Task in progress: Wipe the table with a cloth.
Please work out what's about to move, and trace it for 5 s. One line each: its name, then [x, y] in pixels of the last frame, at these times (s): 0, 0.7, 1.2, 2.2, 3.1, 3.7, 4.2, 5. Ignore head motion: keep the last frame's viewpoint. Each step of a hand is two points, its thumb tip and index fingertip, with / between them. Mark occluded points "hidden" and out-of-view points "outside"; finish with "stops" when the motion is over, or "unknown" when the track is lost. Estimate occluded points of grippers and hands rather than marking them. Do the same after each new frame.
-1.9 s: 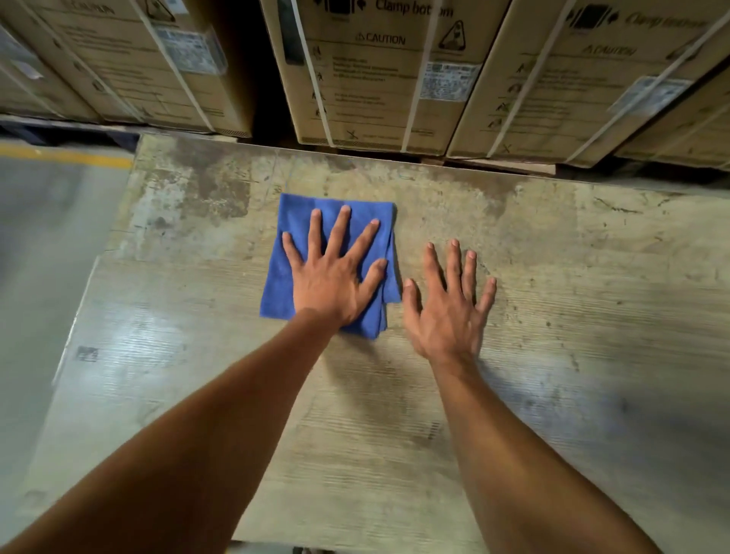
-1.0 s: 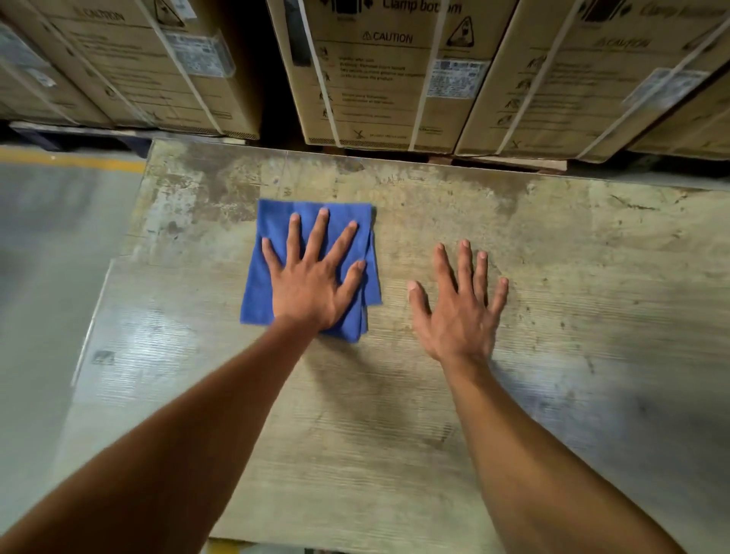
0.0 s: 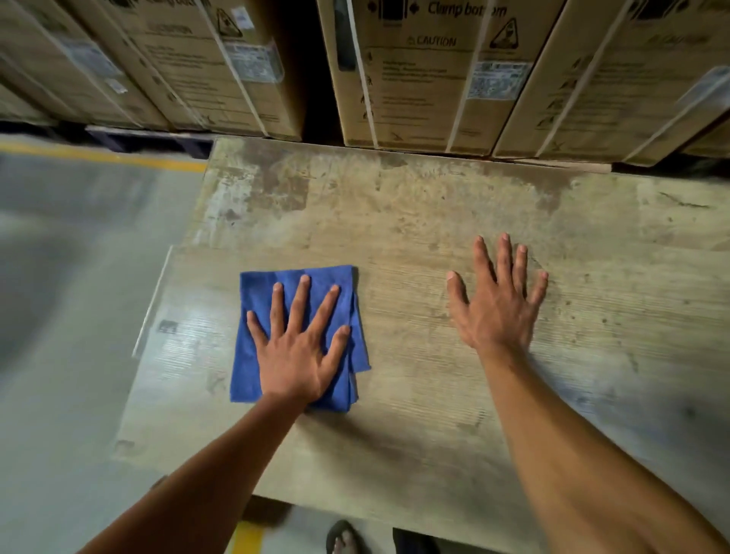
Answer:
blue folded cloth: [299, 337] [293, 346] [352, 261] [410, 244] [310, 337] [267, 435] [300, 391] [344, 422]
left hand: [343, 326]/[329, 286] [342, 335]/[328, 294] [400, 255]/[389, 218] [457, 250]/[452, 213] [359, 335]/[350, 292] [317, 428]/[309, 380] [351, 391]/[343, 344] [394, 421]/[383, 373]
right hand: [455, 271]/[487, 238] [454, 300]/[482, 264] [457, 314]/[481, 278] [468, 317]/[482, 279] [436, 386]/[454, 344] [429, 389]/[454, 346] [432, 383]/[455, 342] [444, 384]/[458, 343]

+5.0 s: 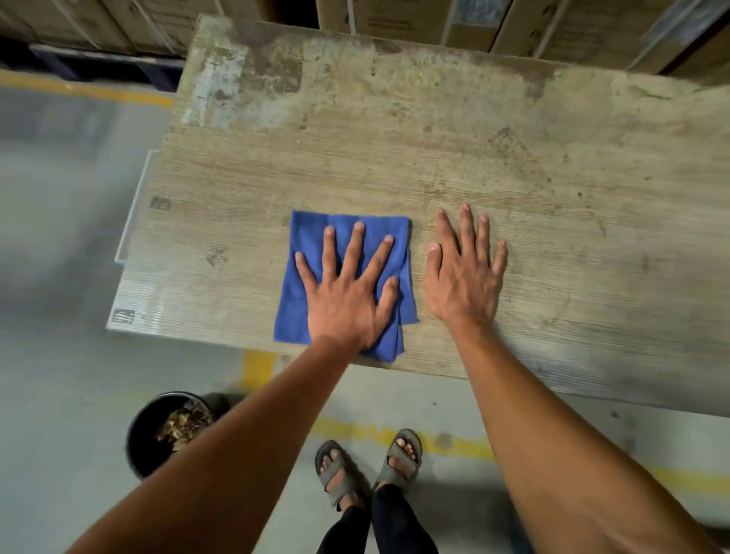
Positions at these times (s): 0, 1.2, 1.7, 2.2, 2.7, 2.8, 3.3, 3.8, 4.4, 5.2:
blue folded cloth: [346, 283] [397, 300] [420, 225] [436, 287] [441, 260] [449, 310] [459, 205] [451, 309] [466, 133] [408, 115]
left hand: [393, 278]/[382, 237] [446, 291]/[435, 250] [469, 221]/[458, 185] [487, 281]/[472, 240] [494, 255]/[479, 216] [500, 304]/[484, 262] [511, 198]/[493, 164] [501, 306]/[491, 262] [520, 130]/[504, 98] [457, 109]/[442, 78]
right hand: [439, 246]/[452, 209] [514, 266]/[528, 231] [519, 265]/[534, 227] [519, 266]/[533, 229] [516, 270]/[527, 232] [525, 279]/[535, 242] [535, 282]/[553, 242] [538, 242]/[550, 210] [535, 162]/[548, 129] [533, 159]/[549, 128]

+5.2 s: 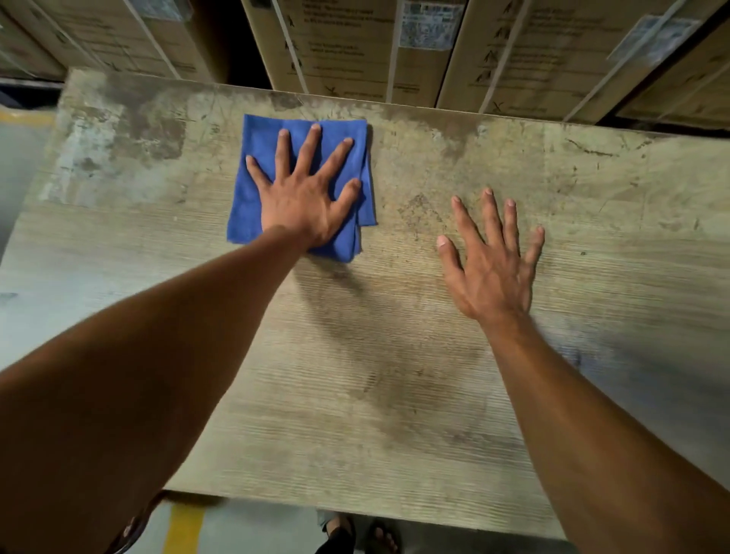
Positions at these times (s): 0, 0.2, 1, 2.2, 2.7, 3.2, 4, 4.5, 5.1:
blue folded cloth: [302, 185] [296, 225] [374, 164] [360, 163] [311, 139] [295, 235] [307, 262] [340, 174] [438, 238]
left hand: [357, 179]/[342, 140] [351, 218]/[337, 176] [426, 162]/[411, 127] [412, 163]/[407, 124] [362, 133]/[353, 96] [348, 240]/[338, 192] [345, 251]/[345, 212] [381, 167]/[381, 133] [482, 224]/[476, 184]
right hand: [447, 236]/[467, 197] [447, 235]/[465, 196] [448, 238]/[466, 197] [441, 182]/[458, 141] [442, 184]/[459, 144] [442, 179]/[459, 140] [441, 178]/[458, 140] [441, 179]/[458, 142] [543, 212]/[563, 173]

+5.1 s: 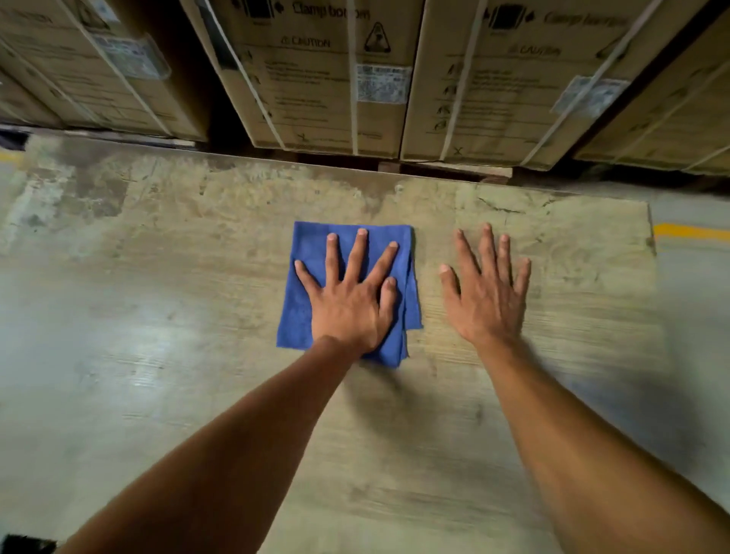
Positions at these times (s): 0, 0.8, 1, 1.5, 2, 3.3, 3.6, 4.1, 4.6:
blue folded cloth: [350, 291] [340, 310] [340, 251] [355, 311] [385, 210] [410, 219] [373, 290] [323, 208] [384, 213]
left hand: [390, 278]/[386, 241] [379, 297]/[375, 260] [380, 236]/[373, 202] [397, 302]/[394, 262] [428, 200]/[425, 170] [456, 215]/[454, 182] [415, 292]/[418, 252] [367, 194]/[356, 165] [430, 205]/[424, 172]
right hand: [449, 266]/[468, 230] [449, 261]/[472, 225] [449, 262]/[470, 226] [449, 260]/[471, 225] [467, 261]/[486, 226] [468, 260]/[488, 226] [462, 258]/[489, 227] stops

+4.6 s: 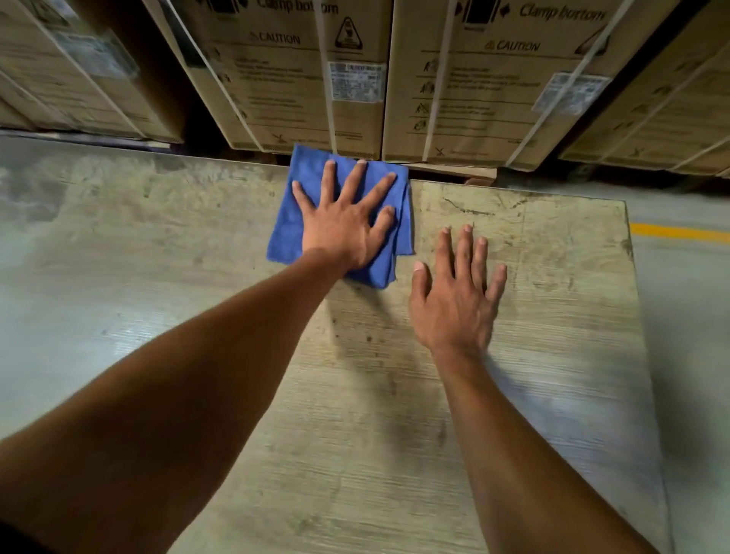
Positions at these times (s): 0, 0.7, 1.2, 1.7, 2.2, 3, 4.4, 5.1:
blue folded cloth: [343, 215] [366, 329] [364, 306] [254, 494] [301, 342] [286, 406] [259, 526] [286, 525]
left hand: [391, 206]/[386, 172] [289, 277]/[294, 238] [235, 285]/[242, 244] [177, 403]/[191, 350] [190, 403]/[192, 351] [180, 451]/[181, 398] stops
right hand: [425, 264]/[455, 230] [379, 278]/[393, 254] [304, 295]/[327, 250] [192, 475]/[221, 416] [237, 328]/[268, 279] [216, 391]/[248, 337] [196, 508]/[222, 446] [223, 498]/[253, 438]

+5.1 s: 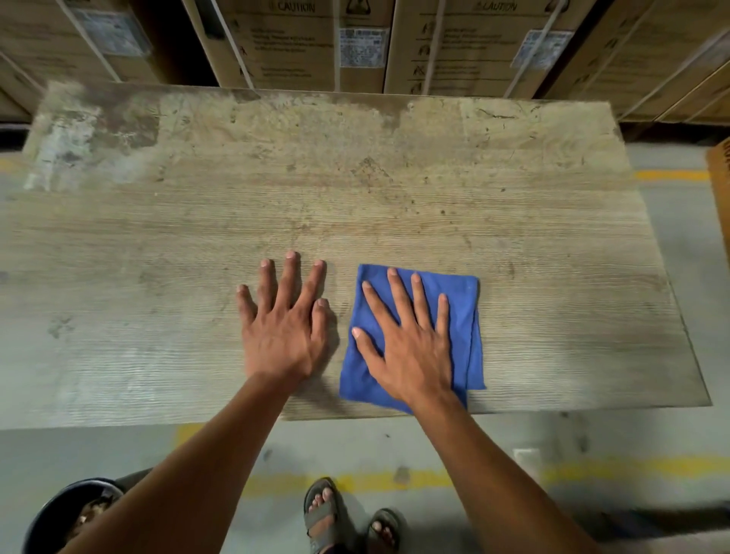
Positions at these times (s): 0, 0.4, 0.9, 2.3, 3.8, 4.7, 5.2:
blue folded cloth: [414, 338] [425, 227] [477, 354] [532, 231] [591, 268] [640, 271] [660, 324]
left hand: [320, 302]/[313, 261] [318, 301]/[312, 259] [385, 302]/[378, 263] [467, 267]/[456, 234] [527, 245]/[519, 214] [531, 243]/[522, 211] [534, 244]/[524, 212]
right hand: [360, 329]/[374, 283] [374, 215]/[392, 182] [421, 342]/[435, 296] [485, 223]/[494, 187] [543, 259]/[551, 221] [600, 262]/[607, 225] [614, 313]/[624, 274]

